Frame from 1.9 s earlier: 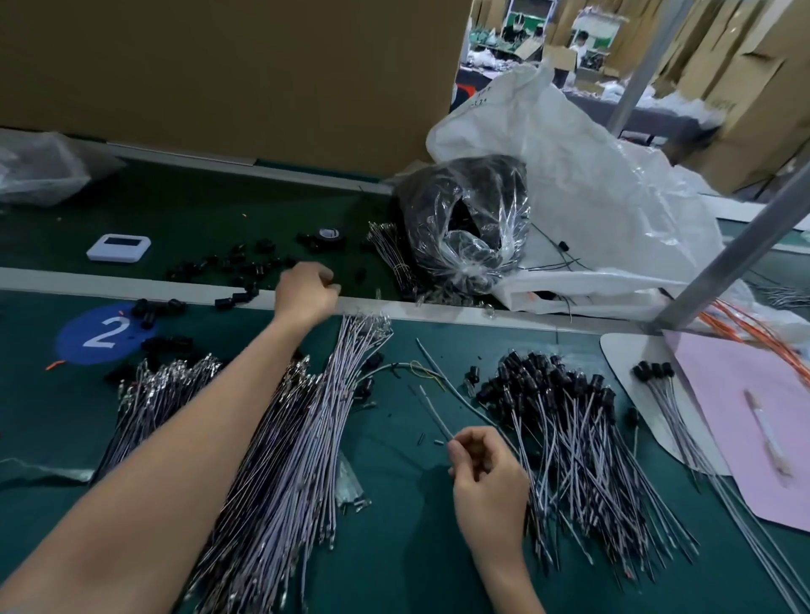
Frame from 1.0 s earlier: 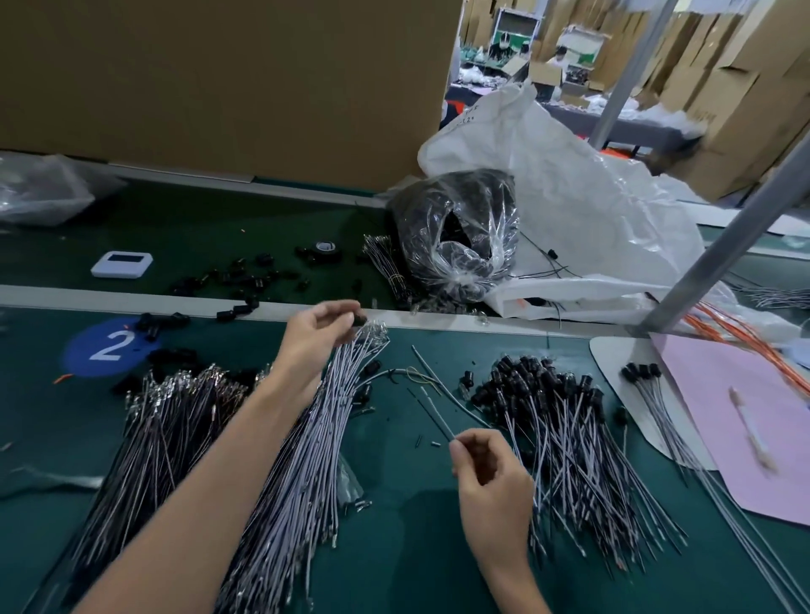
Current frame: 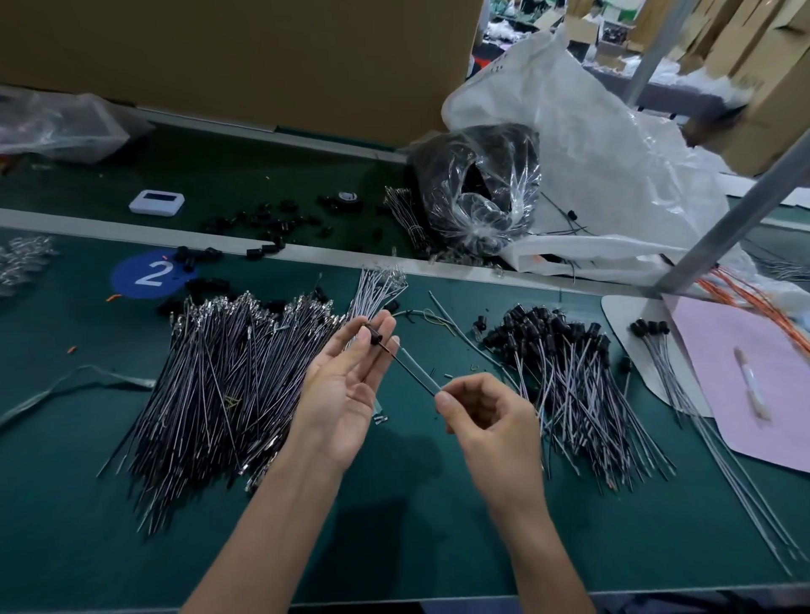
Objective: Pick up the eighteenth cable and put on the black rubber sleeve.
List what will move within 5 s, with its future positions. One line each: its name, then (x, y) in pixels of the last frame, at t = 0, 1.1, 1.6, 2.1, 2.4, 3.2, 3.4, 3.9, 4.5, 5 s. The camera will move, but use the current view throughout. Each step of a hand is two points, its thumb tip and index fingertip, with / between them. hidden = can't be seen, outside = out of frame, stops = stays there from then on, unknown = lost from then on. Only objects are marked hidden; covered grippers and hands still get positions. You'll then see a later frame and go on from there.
grey and black cable pair: (423, 377) (417, 375) (435, 366) (426, 365) (426, 379) (427, 375) (429, 375) (432, 373) (430, 377) (424, 370)
black rubber sleeve: (373, 335) (384, 339) (383, 344) (422, 365) (402, 364) (393, 352) (391, 351) (398, 353) (416, 366) (429, 377)
left hand: (367, 333)/(369, 320) (380, 342)/(378, 331) (394, 352)/(390, 340) (421, 368)/(422, 357) (397, 357)/(400, 345) (383, 347)/(382, 332) (381, 345)/(379, 334) (386, 346)/(380, 333) (405, 359)/(399, 345) (424, 373)/(417, 356)
right hand: (436, 395)/(439, 400) (426, 385)/(424, 389) (449, 367)/(448, 369) (433, 373)/(433, 374) (434, 383)/(432, 388) (444, 394)/(441, 398) (449, 388)/(444, 398) (456, 382)/(446, 397) (434, 382)/(433, 394) (424, 387)/(441, 369)

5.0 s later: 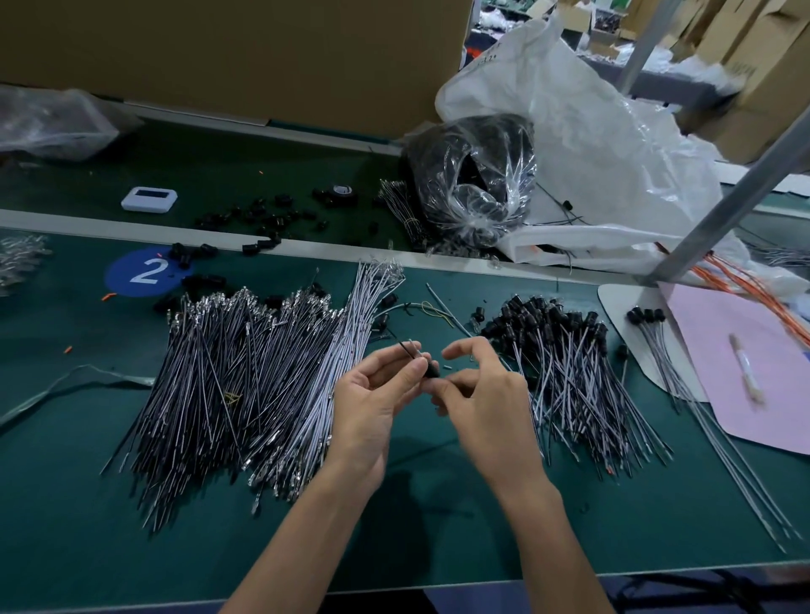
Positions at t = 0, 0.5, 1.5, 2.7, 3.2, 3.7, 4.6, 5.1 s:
grey and black cable pair: (424, 362) (411, 356) (422, 327) (439, 383) (438, 401) (442, 403) (440, 402) (428, 398)
black rubber sleeve: (429, 368) (423, 374) (490, 331) (421, 316) (428, 345) (427, 349) (424, 347) (416, 349)
left hand: (424, 365)/(417, 348) (415, 366)/(419, 353) (361, 346)/(357, 332) (431, 324)/(412, 287) (417, 314)/(429, 306) (415, 321)/(413, 312) (420, 336)/(414, 319) (410, 335)/(411, 319)
right hand: (424, 379)/(441, 361) (429, 385)/(432, 373) (475, 338)/(477, 326) (422, 362)/(421, 367) (421, 364)/(417, 372) (429, 362)/(414, 371) (423, 360)/(418, 351) (417, 364)/(411, 353)

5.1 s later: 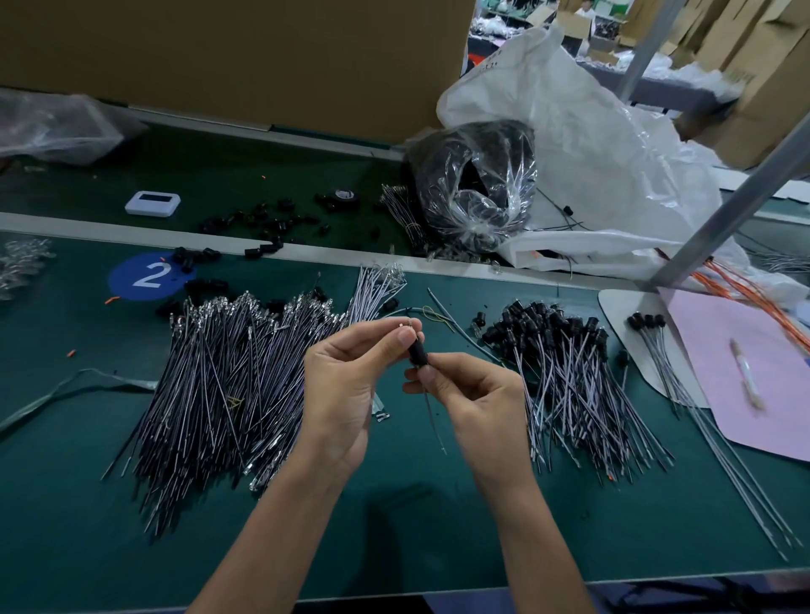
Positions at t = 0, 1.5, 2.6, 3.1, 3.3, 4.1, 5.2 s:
grey and black cable pair: (429, 403) (429, 420) (361, 404) (365, 410) (362, 409) (392, 407) (385, 413)
black rubber sleeve: (418, 353) (410, 350) (377, 349) (379, 356) (375, 353) (421, 349) (432, 357)
left hand: (412, 340)/(413, 323) (426, 368)/(429, 335) (391, 356)/(377, 339) (389, 357)/(378, 336) (386, 353)/(374, 335) (438, 369)/(438, 339) (432, 378)/(440, 349)
right hand: (418, 369)/(412, 358) (410, 364)/(411, 387) (446, 281)/(439, 286) (431, 252)/(441, 256) (431, 251)/(429, 250) (438, 341)/(437, 331) (444, 356)/(436, 341)

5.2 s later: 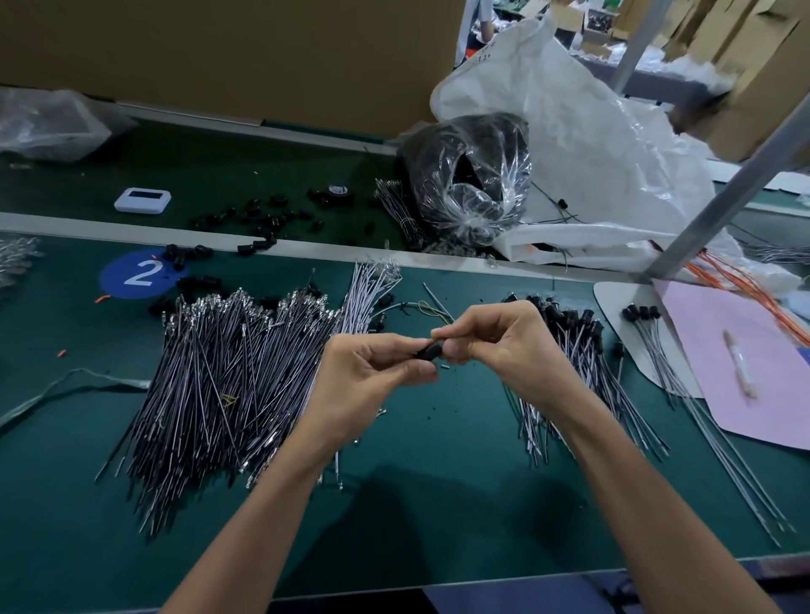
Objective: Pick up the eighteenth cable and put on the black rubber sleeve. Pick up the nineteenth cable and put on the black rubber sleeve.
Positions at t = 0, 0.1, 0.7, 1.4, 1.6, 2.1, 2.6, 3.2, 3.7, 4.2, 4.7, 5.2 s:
grey and black cable pair: (382, 408) (384, 407) (563, 371) (665, 368) stops
black rubber sleeve: (429, 351) (432, 351) (623, 309) (631, 313) stops
grey and black cable pair: hidden hidden hidden hidden hidden (379, 322) (401, 333) (443, 338) (440, 355) (440, 357) (447, 340) (446, 316)
black rubber sleeve: hidden hidden hidden hidden hidden hidden hidden hidden hidden hidden (361, 232) (397, 304)
left hand: (429, 371)/(437, 342) (436, 370)/(442, 345) (315, 344)/(308, 327) (301, 360)/(292, 362) (295, 347)/(288, 352) (364, 338)/(367, 337) (389, 328)/(402, 326) (394, 325)/(393, 312) (339, 235)/(332, 245) (318, 231)/(320, 225) (371, 239)/(374, 226) (392, 313)/(391, 286)
right hand: (441, 349)/(433, 334) (443, 351)/(432, 331) (641, 300)/(618, 299) (340, 356)/(361, 377) (355, 360)/(362, 375) (388, 325)/(386, 325) (416, 349)/(414, 349) (462, 359)/(454, 357) (459, 372)/(454, 368) (461, 374)/(456, 369) (461, 360)/(458, 356) (465, 333)/(461, 328)

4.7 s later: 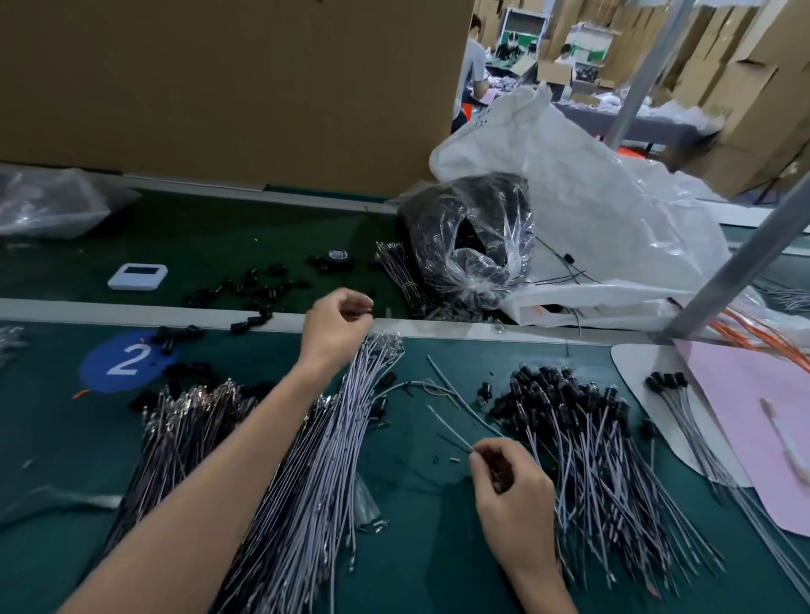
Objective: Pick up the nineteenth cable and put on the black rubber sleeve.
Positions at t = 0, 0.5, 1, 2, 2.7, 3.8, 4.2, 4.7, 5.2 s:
grey and black cable pair: (456, 434) (453, 423) (448, 438) (420, 443) (433, 460) (392, 456) (391, 439) (438, 494) (426, 499)
black rubber sleeve: (358, 310) (397, 409) (406, 436) (420, 452) (383, 432) (415, 473) (454, 452) (420, 442) (405, 431)
left hand: (369, 317)/(372, 304) (391, 419)/(389, 389) (405, 445)/(400, 410) (412, 455)/(408, 424) (370, 428)/(377, 402) (366, 436)/(377, 427) (322, 432)/(320, 411) (429, 460)/(426, 433) (416, 446)/(416, 424)
right hand: (472, 457)/(469, 455) (476, 442)/(471, 441) (471, 452)/(465, 454) (443, 464)/(438, 466) (466, 486)/(461, 484) (407, 479)/(416, 469) (446, 463)/(452, 453) (423, 461)/(435, 420) (415, 470)/(406, 487)

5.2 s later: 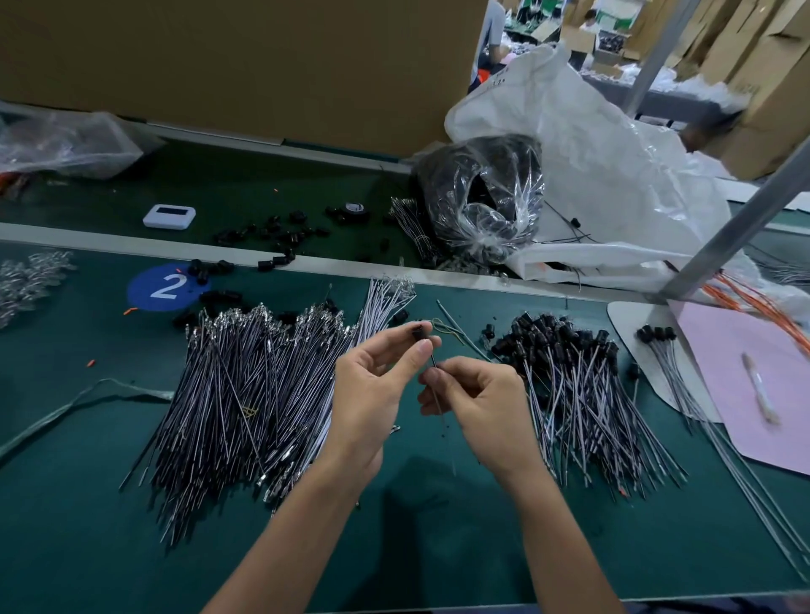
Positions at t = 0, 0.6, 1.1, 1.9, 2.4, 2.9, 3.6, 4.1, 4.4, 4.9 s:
grey and black cable pair: (437, 390) (436, 408) (439, 402) (432, 415) (433, 400) (438, 400) (443, 411) (437, 430) (430, 435) (391, 448)
black rubber sleeve: (421, 335) (426, 358) (425, 358) (421, 360) (421, 358) (425, 359) (429, 368) (429, 371) (427, 362) (388, 368)
left hand: (430, 347)/(431, 330) (426, 344)/(423, 332) (417, 342)/(430, 333) (415, 341)/(426, 335) (410, 343)/(417, 340) (410, 345)/(422, 339) (444, 393)/(449, 363) (438, 385)/(444, 343) (446, 376)/(445, 346) (395, 379)/(405, 379)
right hand: (428, 371)/(420, 380) (426, 374)/(419, 374) (432, 374)/(423, 368) (430, 372)/(417, 367) (432, 373)/(419, 370) (429, 374)/(419, 368) (435, 386)/(423, 377) (425, 384)/(418, 407) (420, 398)/(408, 406) (503, 284)/(493, 273)

